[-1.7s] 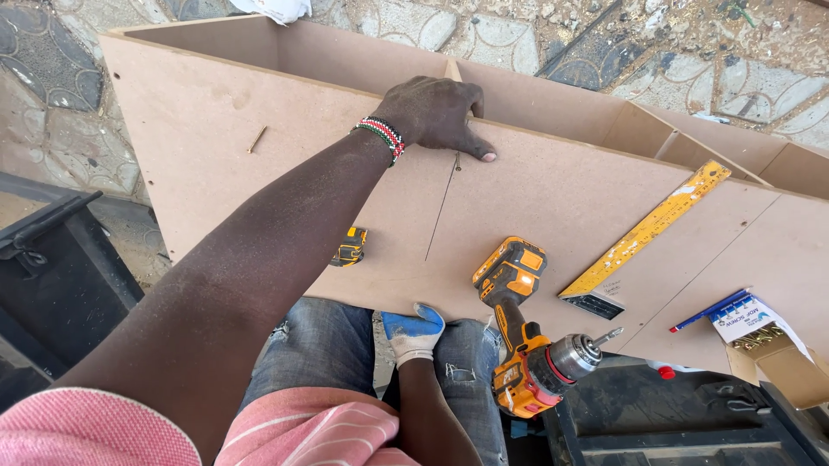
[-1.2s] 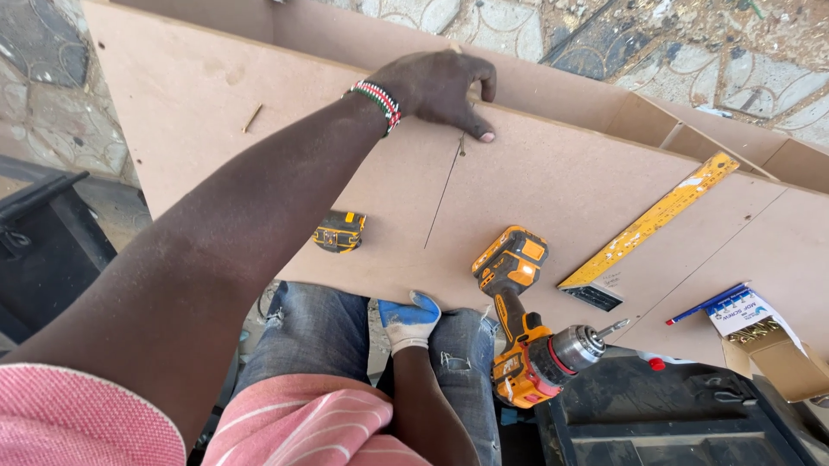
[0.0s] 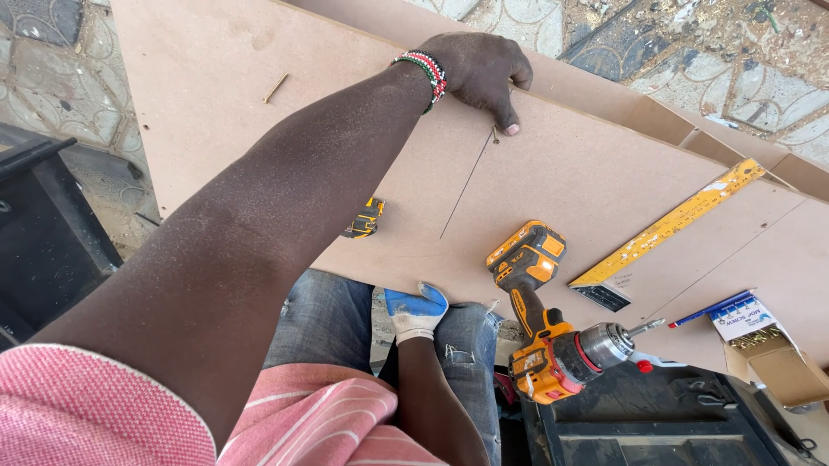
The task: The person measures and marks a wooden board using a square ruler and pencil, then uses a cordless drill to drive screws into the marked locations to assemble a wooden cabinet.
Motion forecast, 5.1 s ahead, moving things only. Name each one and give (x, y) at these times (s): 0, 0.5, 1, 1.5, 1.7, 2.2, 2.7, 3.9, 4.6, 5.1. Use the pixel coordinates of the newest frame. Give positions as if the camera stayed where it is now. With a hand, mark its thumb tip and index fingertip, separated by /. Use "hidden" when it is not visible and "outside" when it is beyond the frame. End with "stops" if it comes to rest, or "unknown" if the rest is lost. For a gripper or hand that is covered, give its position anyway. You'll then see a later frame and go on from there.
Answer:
orange cordless drill: (540, 329) (540, 329) (540, 329) (540, 329) (542, 323) (580, 309) (556, 263) (511, 226) (512, 217) (510, 210)
left hand: (511, 133)/(503, 101) (511, 132)/(502, 101) (513, 134)/(516, 77) (512, 132)/(515, 64) (514, 128)/(522, 55) (504, 94)/(509, 74) (502, 98)/(512, 79) (506, 87)/(512, 74) (507, 87)/(508, 78) (611, 88)/(551, 83)
right hand: (418, 287)/(426, 254) (418, 288)/(426, 255) (416, 286)/(425, 257) (461, 324)/(466, 305) (500, 353)/(510, 320) (548, 294)/(552, 277) (519, 271)/(505, 284) (478, 238)/(492, 230) (484, 240)/(506, 220) (483, 234)/(502, 222)

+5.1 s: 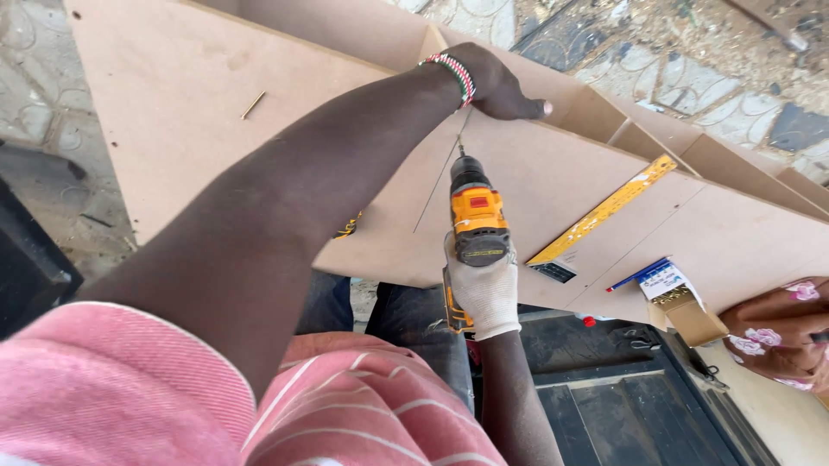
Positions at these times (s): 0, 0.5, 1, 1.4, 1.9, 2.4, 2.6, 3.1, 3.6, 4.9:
orange cordless drill: (475, 227) (475, 222) (470, 219) (476, 219) (471, 214) (469, 205) (468, 206) (467, 255) (491, 234) (502, 286)
left hand: (553, 110)/(505, 97) (535, 131)/(485, 100) (528, 131)/(510, 77) (520, 209)/(527, 205) (512, 201)/(509, 214) (501, 191)/(503, 205) (498, 190)/(505, 205) (510, 188)/(516, 184) (253, 112)/(229, 105) (293, 98)/(276, 86)
right hand: (452, 237)/(467, 224) (452, 241)/(474, 231) (450, 234)/(463, 225) (452, 224)/(460, 221) (450, 224)/(457, 224) (451, 226)/(458, 231) (450, 225)/(456, 233) (448, 220)/(459, 213) (466, 226)/(475, 212) (541, 252)/(559, 262)

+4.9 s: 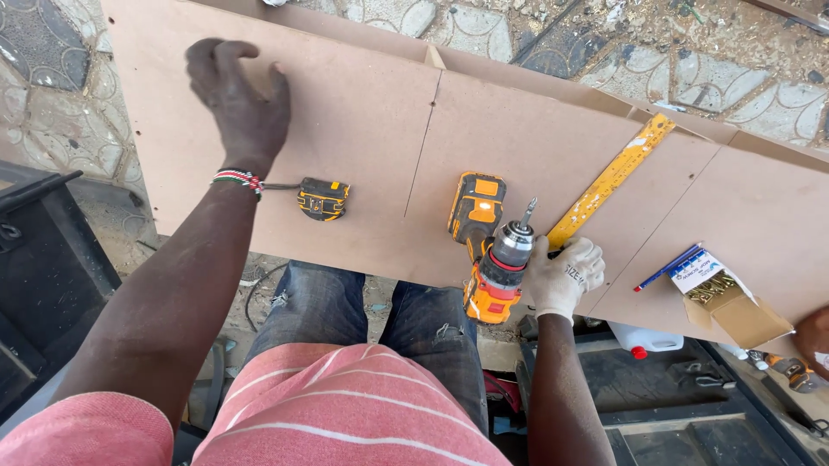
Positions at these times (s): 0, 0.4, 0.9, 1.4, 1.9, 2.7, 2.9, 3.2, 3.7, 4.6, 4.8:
yellow try square: (606, 184) (640, 115) (511, 28) (466, 83) (465, 83) (469, 77) stops
left hand: (273, 72)/(254, 57) (376, 39)/(372, 33) (378, 40)/(372, 49) stops
right hand: (545, 239)/(567, 249) (627, 142)/(630, 138) outside (506, 69)/(503, 81) (494, 83)/(493, 80) (499, 73)/(497, 68) (488, 68)/(501, 55) (489, 69)/(501, 59) (498, 75)/(499, 66) (488, 66)/(494, 64) (489, 67)/(497, 58)

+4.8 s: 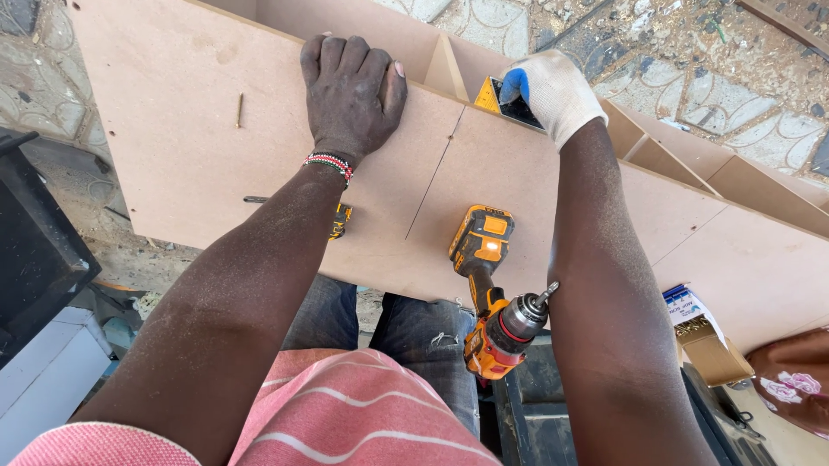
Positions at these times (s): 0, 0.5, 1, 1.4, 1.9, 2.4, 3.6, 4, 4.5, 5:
left hand: (393, 66)/(382, 72) (394, 66)/(383, 71) (358, 153)/(371, 154) (360, 291)/(375, 290) (354, 262)/(385, 263) (339, 258)/(371, 261) (339, 261)/(370, 263) (328, 261)/(359, 264) (339, 263)/(368, 266) (341, 260)/(370, 264)
right hand: (512, 97)/(521, 89) (510, 97)/(527, 88) (511, 95)/(528, 81) (519, 95)/(534, 73) (521, 94)/(540, 74) (520, 95)/(538, 79) (523, 98)/(539, 73) (526, 102)/(524, 89) (515, 93)/(535, 78) (517, 94)/(539, 78)

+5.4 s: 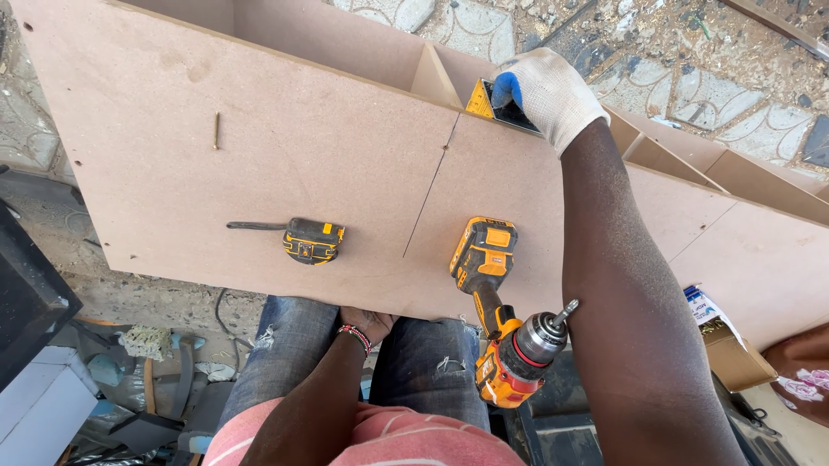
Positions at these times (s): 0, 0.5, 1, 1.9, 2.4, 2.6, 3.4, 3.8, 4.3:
left hand: (333, 283)/(362, 284) (337, 284)/(366, 287) (339, 289)/(367, 291) (348, 285)/(375, 288) (345, 288)/(372, 291) (343, 285)/(370, 288) (347, 287)/(372, 290) stops

